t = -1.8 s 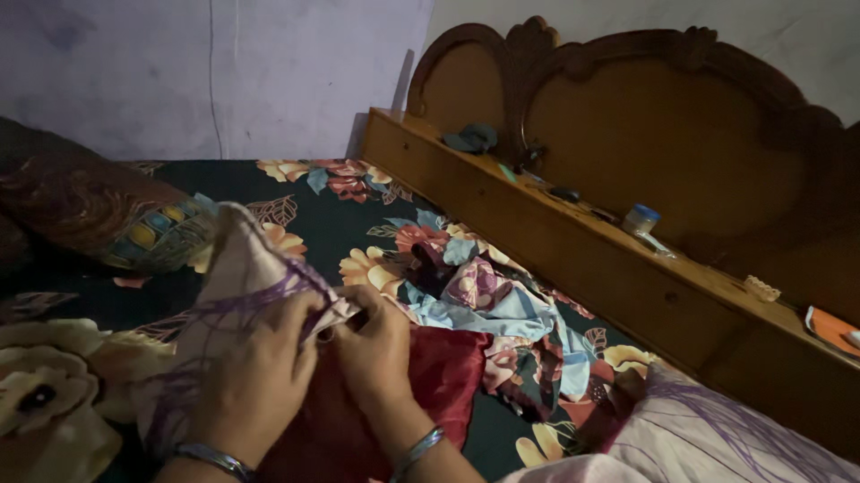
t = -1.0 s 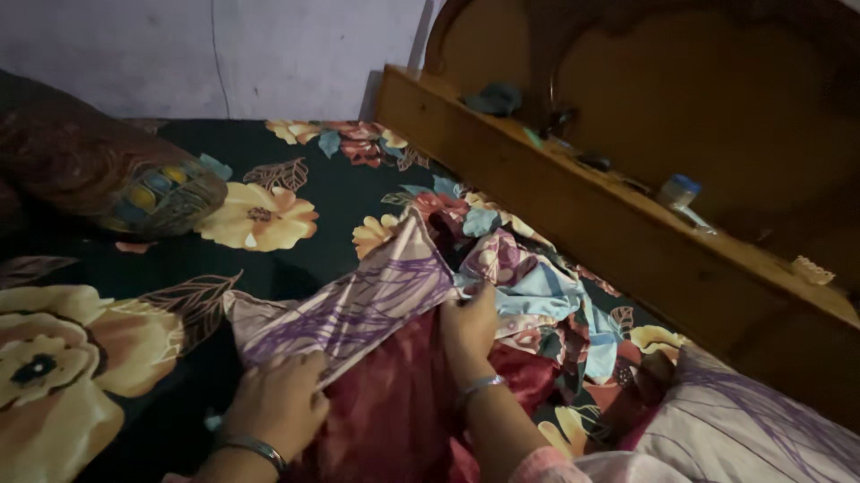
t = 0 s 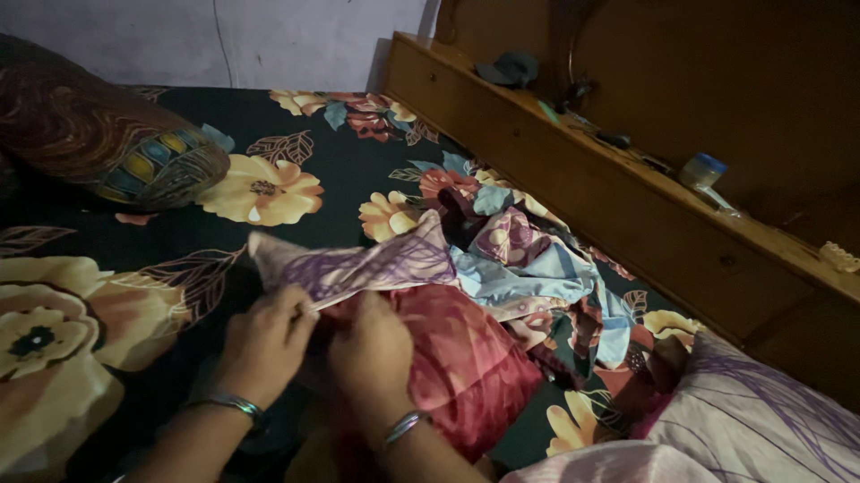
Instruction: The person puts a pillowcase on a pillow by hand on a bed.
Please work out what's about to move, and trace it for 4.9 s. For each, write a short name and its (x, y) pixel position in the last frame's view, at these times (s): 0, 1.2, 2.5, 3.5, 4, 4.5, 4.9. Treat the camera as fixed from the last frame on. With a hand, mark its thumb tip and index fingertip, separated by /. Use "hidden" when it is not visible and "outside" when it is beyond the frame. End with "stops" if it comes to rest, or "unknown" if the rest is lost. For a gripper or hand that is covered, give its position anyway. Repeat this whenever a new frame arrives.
red satin pillow: (430, 362) (350, 368) (360, 334) (363, 248) (341, 271) (392, 244) (365, 269)
cream pillowcase with purple swirls: (352, 268) (270, 281) (225, 285) (247, 234) (236, 244) (249, 232) (238, 249)
left hand: (312, 311)/(303, 302) (286, 326)/(295, 317) (324, 262)/(311, 259) (292, 140)/(281, 121) (282, 159)/(288, 160) (351, 116)/(338, 108) (287, 178)/(287, 179)
right hand: (345, 327)/(361, 304) (333, 292)/(358, 242) (459, 265)/(430, 269) (385, 248)/(399, 190) (362, 283)/(372, 218) (429, 223)/(459, 172) (407, 260)/(445, 172)

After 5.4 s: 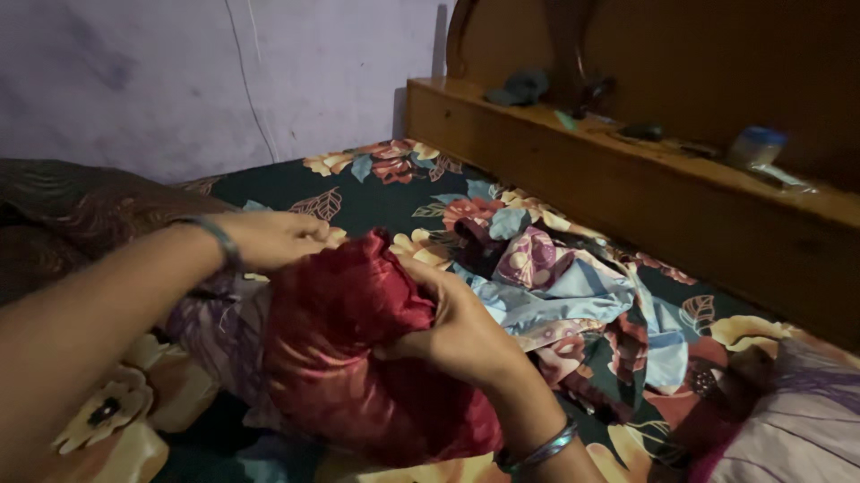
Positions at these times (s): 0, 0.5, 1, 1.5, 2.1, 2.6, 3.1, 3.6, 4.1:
red satin pillow: (356, 349) (387, 278) (328, 255) (330, 256) (345, 263) (339, 351) (341, 354) (346, 354) (351, 357)
cream pillowcase with purple swirls: (228, 335) (280, 341) (266, 405) (297, 406) (468, 350) (430, 397) (421, 420) (427, 415) (437, 410)
left hand: (337, 245)/(339, 248) (360, 149)/(358, 167) (235, 215)/(267, 213) (265, 220)/(290, 229) (278, 282)/(251, 246) (224, 413)/(200, 383) (226, 399)/(215, 374) (316, 441)/(321, 408) (301, 428)/(292, 405)
right hand: (376, 354)/(373, 261) (437, 256)/(474, 196) (309, 287)/(340, 217) (307, 321)/(345, 229) (307, 328)/(322, 261) (303, 416)/(262, 366) (270, 428)/(224, 367) (286, 435)/(231, 379) (283, 445)/(234, 387)

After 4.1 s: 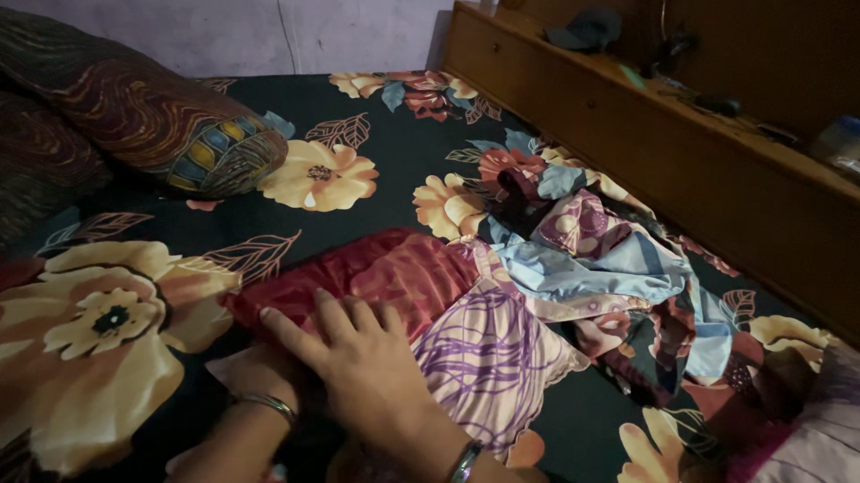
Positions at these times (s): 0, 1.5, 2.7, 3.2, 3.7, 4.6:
red satin pillow: (383, 295) (397, 287) (397, 283) (389, 287) (360, 321) (385, 329)
cream pillowcase with purple swirls: (470, 365) (474, 370) (455, 371) (456, 371) (401, 381) (434, 396)
left hand: (314, 359)/(304, 333) (301, 291)/(306, 298) (306, 316)/(295, 301) (298, 304)/(298, 298) (308, 276)/(318, 260) (367, 228)/(372, 215)
right hand: (312, 380)/(266, 309) (325, 343)/(330, 307) (304, 368)/(310, 328) (330, 375)/(327, 347) (342, 262)/(350, 246) (383, 267)/(379, 244)

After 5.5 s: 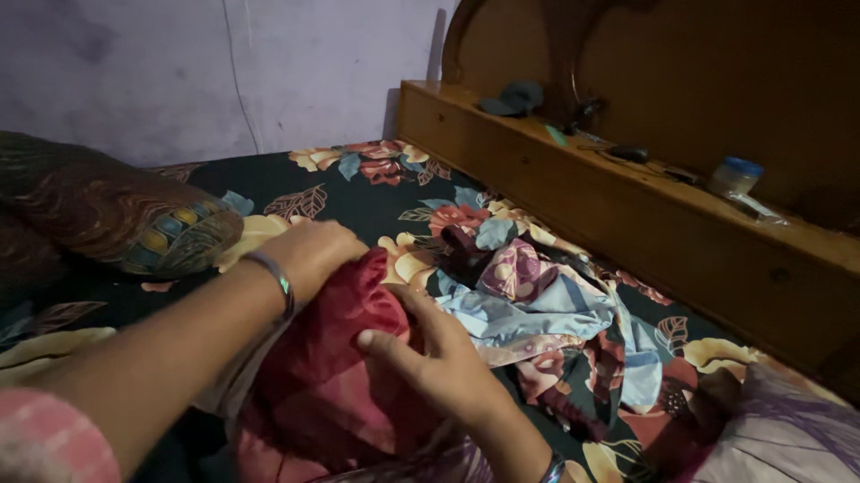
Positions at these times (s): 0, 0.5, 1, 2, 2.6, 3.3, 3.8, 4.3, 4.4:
red satin pillow: (343, 376) (351, 378) (368, 395) (374, 381) (386, 380) (348, 393) (338, 361) (328, 362) (327, 358)
cream pillowcase with purple swirls: (417, 463) (414, 452) (400, 437) (373, 424) (380, 422) (355, 427) (338, 397) (328, 390) (327, 391)
left hand: (351, 270)/(361, 269) (371, 275)/(373, 275) (371, 318)/(371, 299) (319, 373)/(335, 350) (365, 371)/(362, 350) (270, 367)/(224, 369) (338, 366)/(332, 319) (262, 367)/(199, 333) (256, 350)/(220, 335)
right hand: (366, 337)/(381, 290) (384, 327)/(402, 321) (394, 339)/(394, 315) (423, 332)/(428, 343) (410, 340)/(449, 329) (427, 320)/(443, 330) (344, 374)/(353, 327) (394, 335)/(424, 341) (397, 333)/(424, 338)

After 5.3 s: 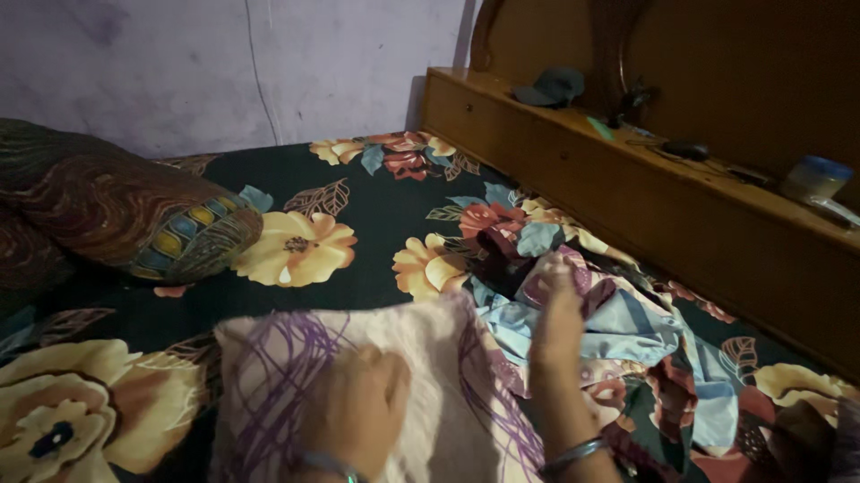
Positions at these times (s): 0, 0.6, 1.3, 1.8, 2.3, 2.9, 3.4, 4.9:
cream pillowcase with purple swirls: (390, 396) (370, 403) (387, 403) (381, 400) (383, 409) (380, 414) (363, 377) (366, 423)
left hand: (405, 374)/(393, 370) (369, 398)/(357, 353) (334, 400)/(324, 357) (268, 363)/(238, 375) (329, 328)/(306, 286) (322, 390)/(297, 348) (284, 314)/(281, 319) (351, 364)/(330, 362)
right hand: (563, 275)/(553, 262) (347, 344)/(377, 278) (351, 373)/(359, 324) (456, 334)/(487, 315) (391, 323)/(398, 272) (427, 343)/(451, 315) (452, 317)/(472, 320) (407, 357)/(414, 348)

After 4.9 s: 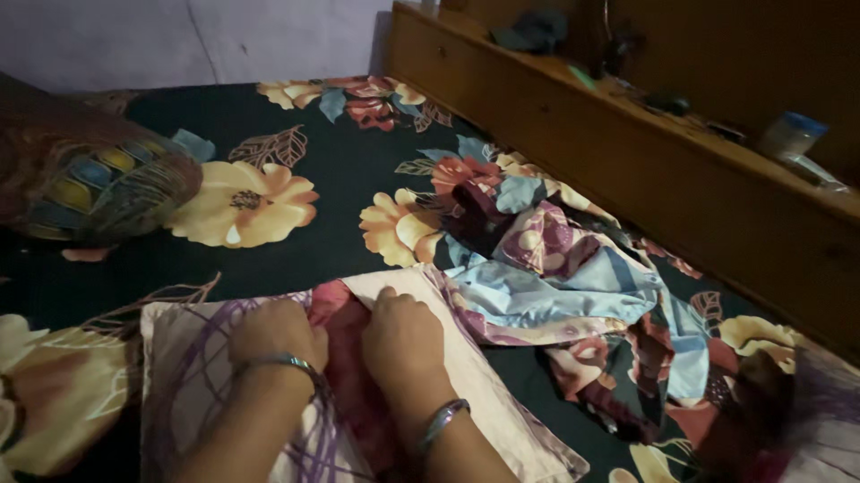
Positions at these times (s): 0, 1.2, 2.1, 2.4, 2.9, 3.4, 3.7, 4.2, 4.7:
red satin pillow: (352, 369) (358, 357) (361, 378) (366, 377) (367, 329) hidden hidden hidden hidden
cream pillowcase with purple swirls: (336, 389) (356, 392) (329, 386) (332, 377) (315, 322) (336, 331) (344, 330) (341, 332) (352, 337)
left hand: (318, 328)/(294, 326) (190, 332)/(258, 295) (285, 372)/(283, 320) (242, 369)/(178, 362) (221, 301)/(202, 317) (152, 312)/(199, 306) (318, 368)/(318, 303) (281, 381)/(244, 332) (269, 354)/(229, 360)
right hand: (380, 318)/(387, 309) (257, 341)/(261, 287) (400, 320)/(430, 292) (459, 310)/(492, 320) (456, 274)/(466, 278) (567, 272)/(519, 276) (378, 309)/(390, 270) (435, 311)/(460, 283) (309, 286)/(332, 256)

